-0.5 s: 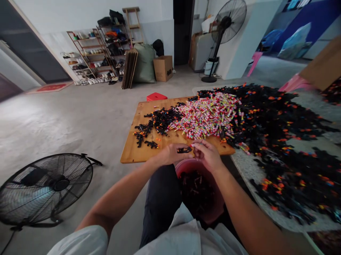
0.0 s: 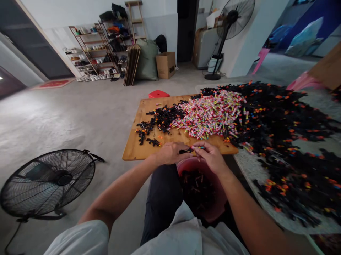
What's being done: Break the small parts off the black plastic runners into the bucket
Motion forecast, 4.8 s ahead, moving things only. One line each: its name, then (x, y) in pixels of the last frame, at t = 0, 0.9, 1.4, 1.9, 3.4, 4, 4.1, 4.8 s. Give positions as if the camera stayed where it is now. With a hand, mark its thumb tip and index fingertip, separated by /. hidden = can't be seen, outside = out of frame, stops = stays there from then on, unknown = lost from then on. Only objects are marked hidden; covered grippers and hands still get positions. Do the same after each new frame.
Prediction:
black plastic toy piece: (184, 151) (187, 164) hidden hidden hidden hidden hidden hidden
pink striped small tube: (198, 148) (198, 164) hidden hidden hidden hidden hidden hidden
black plastic toy piece: (153, 142) (153, 142) (155, 141) (156, 145) (169, 141) (176, 145) (190, 155) hidden
pink striped small tube: hidden hidden hidden hidden (182, 154) (186, 160) (201, 165) hidden
left hand: (192, 156)/(191, 154) (194, 170)/(197, 165) (154, 142)/(159, 142) (157, 151)/(158, 147) (177, 138)/(175, 144) (185, 145)/(182, 147) (173, 146)/(170, 144) (143, 138)/(141, 137)
right hand: (195, 149)/(193, 147) (197, 166)/(192, 165) (189, 140)/(190, 141) (186, 132)/(186, 130) (183, 155)/(179, 154) (188, 160)/(183, 159) (200, 166)/(197, 165) (193, 135)/(193, 136)

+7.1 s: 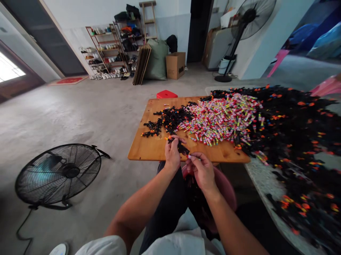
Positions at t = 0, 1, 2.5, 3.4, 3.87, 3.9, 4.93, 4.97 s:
black plastic toy piece: (180, 147) (187, 155) hidden hidden hidden hidden hidden hidden
pink striped small tube: (191, 157) (202, 159) hidden hidden hidden hidden hidden hidden
black plastic toy piece: hidden hidden (172, 143) (191, 154) (192, 155) (192, 155) hidden hidden
pink striped small tube: hidden hidden (185, 156) (204, 151) (202, 154) (202, 154) hidden hidden
left hand: (177, 138)/(178, 140) (181, 152)/(180, 142) (171, 135)/(173, 138) (198, 160)/(202, 155) (198, 159)/(198, 163) (198, 160)/(197, 164) (166, 139)/(168, 138) (163, 137)/(164, 135)
right hand: (191, 157)/(191, 156) (204, 159)/(205, 161) (187, 157)/(186, 155) (206, 150)/(204, 148) (203, 153)/(200, 151) (202, 153)/(200, 151) (207, 182)/(207, 184) (207, 180)/(207, 182)

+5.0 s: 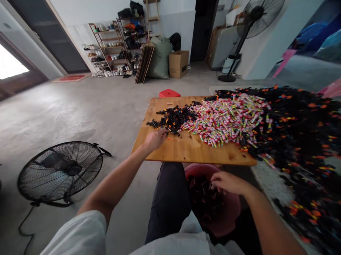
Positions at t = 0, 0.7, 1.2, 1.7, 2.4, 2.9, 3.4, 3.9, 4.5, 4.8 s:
black plastic toy piece: hidden (161, 138) (185, 148) (189, 153) (194, 160) hidden hidden hidden hidden hidden
pink striped small tube: hidden (201, 137) (200, 145) (200, 151) (202, 159) hidden hidden hidden hidden hidden
black plastic toy piece: hidden hidden hidden hidden hidden hidden (155, 125) (156, 128) (191, 147) (190, 146)
pink striped small tube: hidden hidden hidden hidden hidden hidden hidden (212, 145) (205, 151) (204, 151)
left hand: (167, 137)/(168, 135) (165, 136)/(162, 134) (188, 154)/(193, 149) (196, 158)/(195, 157) (199, 166)/(200, 159) (196, 170)/(196, 155) (155, 128)/(159, 122) (160, 126)/(163, 127) (191, 141)/(191, 145) (190, 141)/(191, 144)
right hand: (211, 182)/(211, 185) (201, 138)/(202, 141) (197, 146)/(199, 145) (201, 152)/(194, 149) (204, 161)/(203, 168) (211, 176)/(214, 184) (215, 144)/(217, 145) (210, 146)/(210, 148) (201, 153)/(201, 151) (204, 153)/(200, 150)

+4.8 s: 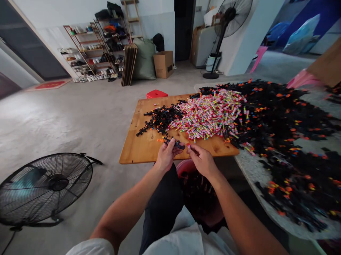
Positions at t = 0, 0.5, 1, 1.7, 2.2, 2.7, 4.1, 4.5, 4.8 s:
pink striped small tube: (189, 147) (189, 150) (189, 152) (189, 156) hidden hidden hidden hidden hidden
left hand: (174, 139)/(177, 142) (176, 140)/(178, 143) (179, 141)/(180, 145) (182, 144)/(184, 150) (157, 133)/(160, 129) (163, 131)/(164, 131) (184, 143)/(184, 145) (184, 144)/(181, 149) (185, 146)/(182, 149)

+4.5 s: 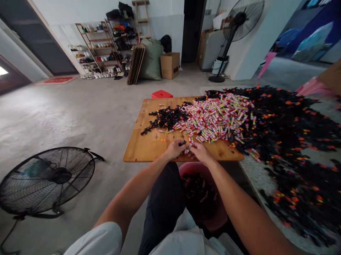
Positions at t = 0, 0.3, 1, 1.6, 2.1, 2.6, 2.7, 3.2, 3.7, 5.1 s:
black plastic toy piece: (182, 144) (184, 145) (180, 142) (190, 153) (191, 157) hidden hidden hidden hidden hidden
pink striped small tube: (190, 146) (191, 146) (194, 146) (199, 151) (198, 156) hidden hidden hidden hidden hidden
black plastic toy piece: hidden hidden hidden hidden hidden hidden hidden hidden (179, 137) (187, 143)
pink striped small tube: hidden hidden hidden hidden hidden (185, 149) (185, 149) (189, 147) (196, 147) (201, 154)
left hand: (189, 146)/(186, 150) (190, 147)/(186, 150) (184, 144)/(183, 147) (193, 157)/(192, 156) (195, 161)/(192, 158) (184, 155)/(185, 151) (171, 139)/(173, 137) (167, 126)/(170, 124) (176, 131)/(177, 132) (185, 137)/(185, 140)
right hand: (187, 148)/(188, 149) (187, 150)/(188, 150) (192, 148)/(190, 146) (199, 154)/(195, 148) (202, 159)/(194, 154) (203, 170)/(200, 169) (199, 160)/(196, 160) (187, 149)/(188, 151) (198, 147)/(198, 146) (201, 154)/(200, 153)

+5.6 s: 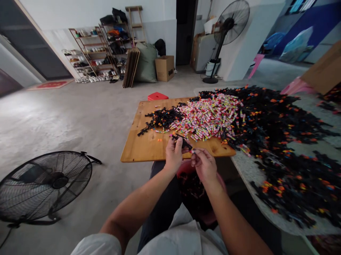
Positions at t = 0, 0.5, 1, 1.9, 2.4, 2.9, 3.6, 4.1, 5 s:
black plastic toy piece: hidden hidden hidden (141, 136) (152, 147) (169, 146) (175, 145) stops
pink striped small tube: hidden hidden hidden hidden hidden (183, 149) (181, 153) (183, 153) (182, 156)
black plastic toy piece: hidden hidden hidden (145, 132) (156, 139) stops
left hand: (182, 138)/(182, 140) (180, 140)/(182, 144) (179, 146)/(180, 147) (146, 138)/(144, 139) (158, 145)/(158, 146) (171, 141)/(169, 145) (175, 138)/(176, 139) (176, 137)/(176, 138) (176, 141)/(177, 142)
right hand: (196, 151)/(196, 152) (196, 150)/(196, 152) (201, 151)/(201, 152) (184, 140)/(187, 140) (192, 141)/(190, 143) (180, 151)/(180, 150) (181, 154)/(181, 153) (185, 153)/(183, 155) (182, 159)/(181, 159)

